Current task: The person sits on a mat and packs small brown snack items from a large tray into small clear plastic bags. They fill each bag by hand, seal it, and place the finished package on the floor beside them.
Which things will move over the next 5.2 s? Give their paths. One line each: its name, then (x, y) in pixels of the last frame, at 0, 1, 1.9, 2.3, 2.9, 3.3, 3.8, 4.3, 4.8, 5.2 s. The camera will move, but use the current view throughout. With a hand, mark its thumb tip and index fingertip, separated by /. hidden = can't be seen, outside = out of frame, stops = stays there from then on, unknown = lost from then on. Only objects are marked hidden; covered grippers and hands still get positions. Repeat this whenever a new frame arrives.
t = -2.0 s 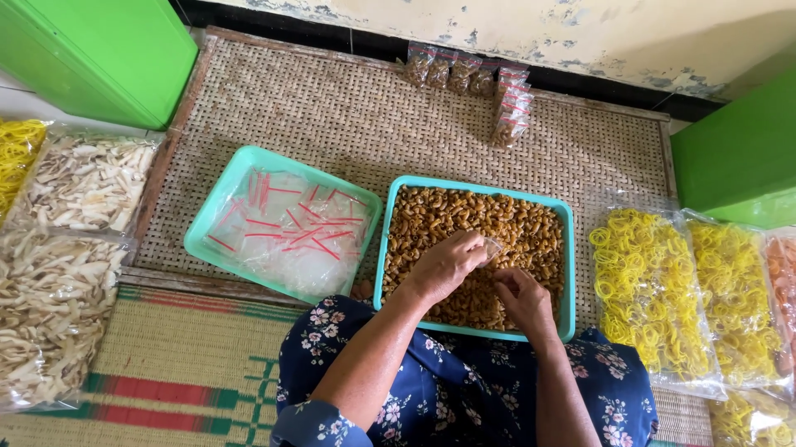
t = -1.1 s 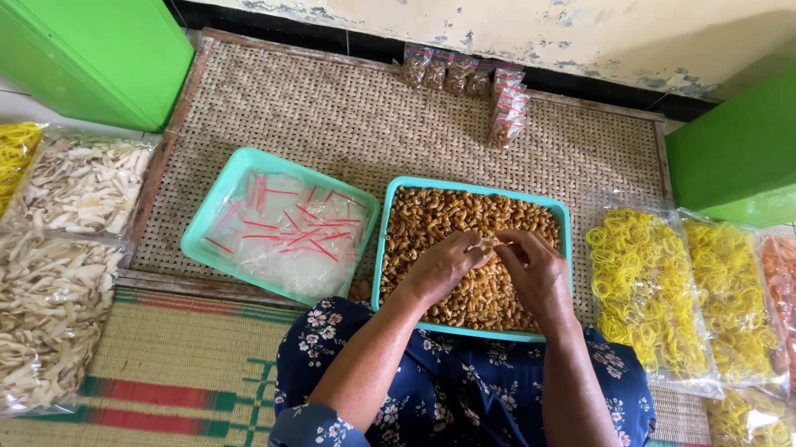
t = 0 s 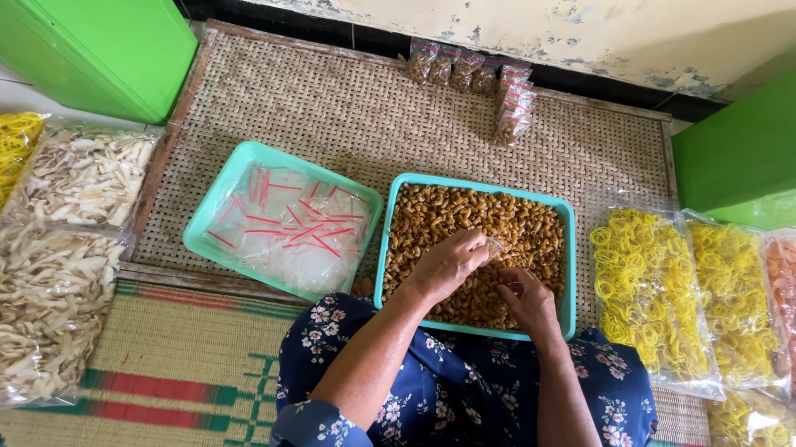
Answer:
right hand: (501, 289)/(502, 274) (517, 281)/(523, 265) (503, 291)/(501, 283) (504, 257)/(504, 248) (464, 309)/(454, 291) (506, 297)/(498, 287) (503, 297)/(498, 288) (499, 253)/(495, 241) (516, 323)/(532, 293) (500, 296)/(505, 280)

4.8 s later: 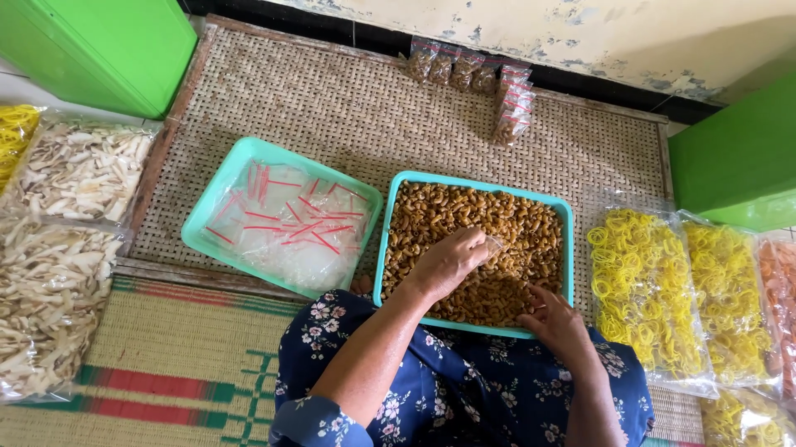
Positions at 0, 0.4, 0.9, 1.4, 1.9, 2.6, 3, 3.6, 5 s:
right hand: (514, 321)/(529, 291) (497, 294)/(502, 278) (512, 272)/(511, 263) (514, 277)/(518, 258) (491, 294)/(502, 271) (504, 264)/(507, 248) (511, 282)/(519, 262) (494, 288)/(500, 271) (490, 294)/(498, 272)

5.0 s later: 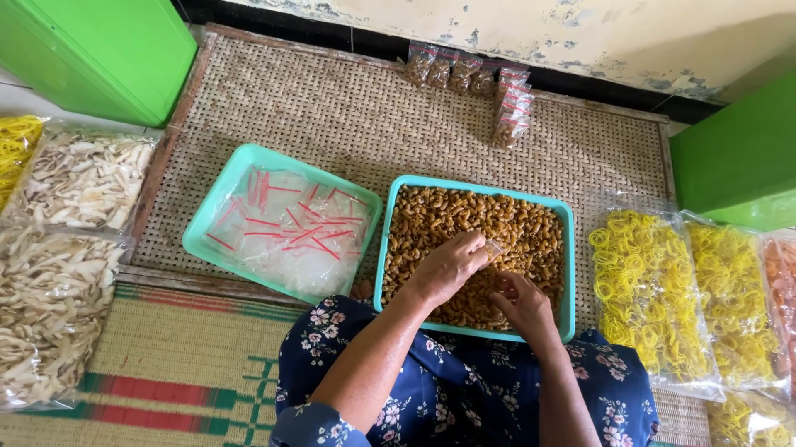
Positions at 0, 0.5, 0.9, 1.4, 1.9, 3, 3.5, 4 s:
right hand: (493, 298)/(501, 275) (500, 286)/(495, 277) (500, 248)/(497, 234) (514, 314)/(524, 288) (494, 288)/(496, 272) (515, 285)/(532, 257) (500, 280)/(501, 265) (504, 282)/(503, 274)

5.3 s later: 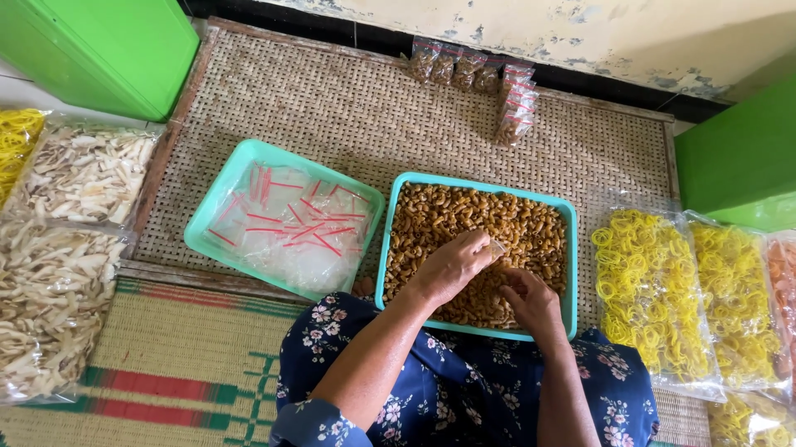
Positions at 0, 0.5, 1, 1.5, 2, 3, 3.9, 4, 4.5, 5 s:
left hand: (484, 259)/(485, 261) (484, 257)/(489, 259) (479, 257)/(486, 261) (482, 258)/(489, 259) (482, 257)/(491, 258) (482, 264)/(487, 264) (491, 250)/(495, 246) (491, 244)/(496, 235) (494, 242)/(498, 220) (499, 246)/(497, 244)
right hand: (500, 291)/(506, 271) (512, 288)/(508, 277) (518, 255)/(519, 237) (500, 303)/(509, 280) (511, 289)/(513, 277) (499, 266)/(500, 261) (503, 252)/(506, 246) (503, 249)/(505, 239) (497, 247)/(494, 241) (497, 248)/(497, 247)

